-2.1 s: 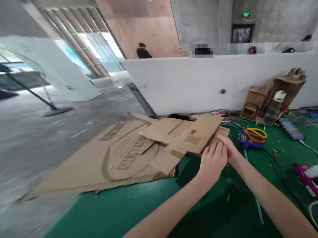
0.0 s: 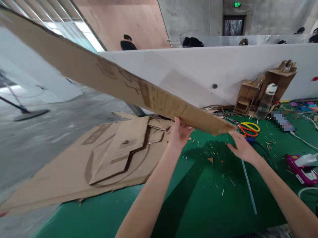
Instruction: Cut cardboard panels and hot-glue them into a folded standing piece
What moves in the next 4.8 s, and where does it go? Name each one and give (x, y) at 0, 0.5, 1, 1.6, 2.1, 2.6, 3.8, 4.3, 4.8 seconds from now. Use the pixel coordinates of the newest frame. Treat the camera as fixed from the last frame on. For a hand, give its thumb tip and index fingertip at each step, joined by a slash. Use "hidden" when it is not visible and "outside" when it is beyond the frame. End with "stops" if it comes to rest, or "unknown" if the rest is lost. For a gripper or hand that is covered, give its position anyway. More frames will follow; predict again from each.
long cardboard panel marked 59: (134, 89) (152, 83) (182, 94) (195, 94) (192, 85) (181, 88) (212, 111) (212, 111) (216, 106)
orange and yellow scissors: (246, 128) (246, 128) (246, 128) (245, 127) (242, 128) (240, 134) (242, 133) (242, 133) (247, 131)
blue hot glue gun with glue stick: (250, 139) (241, 138) (267, 135) (273, 137) stops
left hand: (177, 115)/(184, 116) (179, 114)/(176, 110) (187, 118)/(186, 113) (197, 122)/(195, 117) (192, 121)/(192, 116) (182, 115)/(179, 110) unknown
right hand: (230, 144)/(226, 133) (247, 140)/(243, 134) (272, 142)/(274, 138) (251, 133)/(252, 127) (251, 132)/(250, 128) (230, 140)/(236, 141) (229, 142)/(227, 137) (228, 141)/(228, 137) (232, 140)/(230, 135)

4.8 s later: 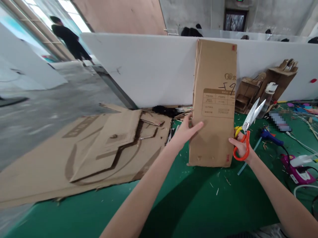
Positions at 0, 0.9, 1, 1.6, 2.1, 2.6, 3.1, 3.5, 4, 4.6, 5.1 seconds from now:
long cardboard panel marked 59: (214, 102) (139, 69) (136, 70) (157, 78) (158, 71) (198, 75) (210, 102) (208, 103) (209, 105) (210, 106) (214, 102)
orange and yellow scissors: (245, 130) (232, 138) (232, 137) (233, 137) (232, 136) (235, 134) (234, 137) (234, 139) (233, 139) (234, 139) (236, 139)
left hand: (204, 123)/(200, 115) (165, 109)/(157, 103) (162, 108)/(154, 104) (172, 110)/(166, 107) (174, 111)/(168, 105) (176, 115)/(171, 109) (178, 118)/(163, 122) (176, 119)/(167, 121) (175, 119)/(167, 120) (177, 120)/(170, 117) (180, 120)/(172, 117)
right hand: (229, 139)/(227, 133) (226, 144)/(230, 142) (226, 143)/(231, 142) (227, 141)/(232, 143) (227, 142)/(233, 144) (230, 141)/(233, 142) (230, 146)/(234, 144) (231, 145)/(234, 146) (230, 146)/(236, 146) (230, 144)/(239, 149) (230, 148)/(236, 149)

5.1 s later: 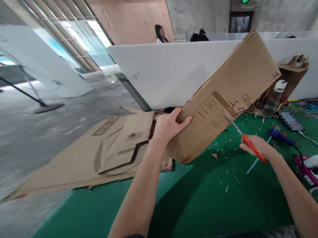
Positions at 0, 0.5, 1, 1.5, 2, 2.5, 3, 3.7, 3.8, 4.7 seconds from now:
long cardboard panel marked 59: (221, 100) (222, 101) (221, 101) (222, 100) (224, 101) (226, 101) (227, 101) (230, 103) (231, 102) (234, 104)
left hand: (190, 118)/(183, 115) (190, 118)/(183, 115) (188, 119)/(182, 117) (190, 119)/(183, 116) (191, 119)/(183, 119) (192, 120)/(185, 118) (193, 120)/(184, 119) (196, 121)/(186, 120) (196, 121)/(186, 120) (201, 114)/(193, 109)

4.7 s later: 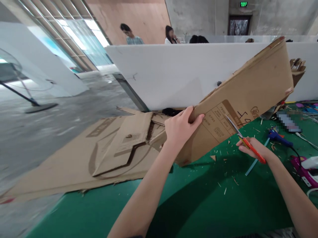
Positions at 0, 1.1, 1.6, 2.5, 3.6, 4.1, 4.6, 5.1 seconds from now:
long cardboard panel marked 59: (233, 106) (236, 106) (235, 106) (236, 106) (237, 106) (237, 106) (242, 101) (137, 39)
left hand: (200, 115)/(191, 111) (203, 115)/(194, 115) (202, 115)/(194, 115) (202, 116)/(195, 115) (202, 116)/(195, 115) (202, 116)/(193, 117) (196, 114)/(186, 115) (172, 94)/(172, 93)

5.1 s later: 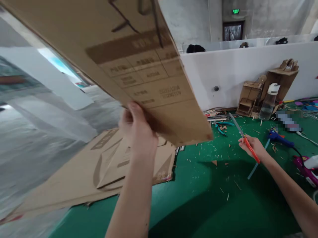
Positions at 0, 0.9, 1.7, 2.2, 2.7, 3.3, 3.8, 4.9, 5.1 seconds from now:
long cardboard panel marked 59: (134, 56) (187, 112) (183, 108) (183, 95) (185, 89) (203, 95) (208, 97) (215, 100) (216, 100)
orange and yellow scissors: (244, 138) (263, 138) (251, 134) (234, 147) (232, 148) (231, 145) (233, 144) stops
left hand: (170, 103)/(170, 102) (202, 125)/(204, 119) (199, 121)/(196, 119) (189, 114)/(186, 114) (201, 119)/(195, 118) (208, 121)/(200, 119) (212, 125)/(208, 124) (215, 127)/(213, 126) (216, 127)/(214, 127)
right hand: (240, 144)/(241, 144) (254, 132)/(255, 132) (245, 136)/(240, 139) (229, 155)/(229, 154) (227, 157)/(227, 154) (226, 152)/(226, 152) (227, 150)/(227, 150) (228, 149)/(232, 154) (229, 149)/(233, 155)

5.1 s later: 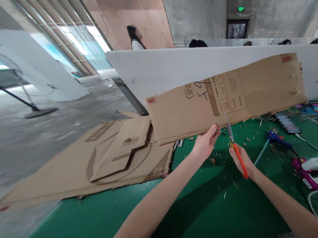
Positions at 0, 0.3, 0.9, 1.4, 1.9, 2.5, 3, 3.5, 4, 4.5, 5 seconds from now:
long cardboard panel marked 59: (218, 98) (213, 99) (219, 100) (221, 103) (223, 103) (226, 105) (227, 106) (226, 106) (225, 105) (224, 107) (178, 119)
left hand: (216, 125)/(214, 125) (215, 125)/(212, 124) (218, 128)/(215, 126) (220, 130)/(218, 125) (220, 130)/(217, 123) (223, 132)/(221, 129) (223, 133)/(221, 126) (225, 134)/(222, 128) (224, 134)/(221, 127) (224, 134)/(220, 127) (215, 131)/(211, 127)

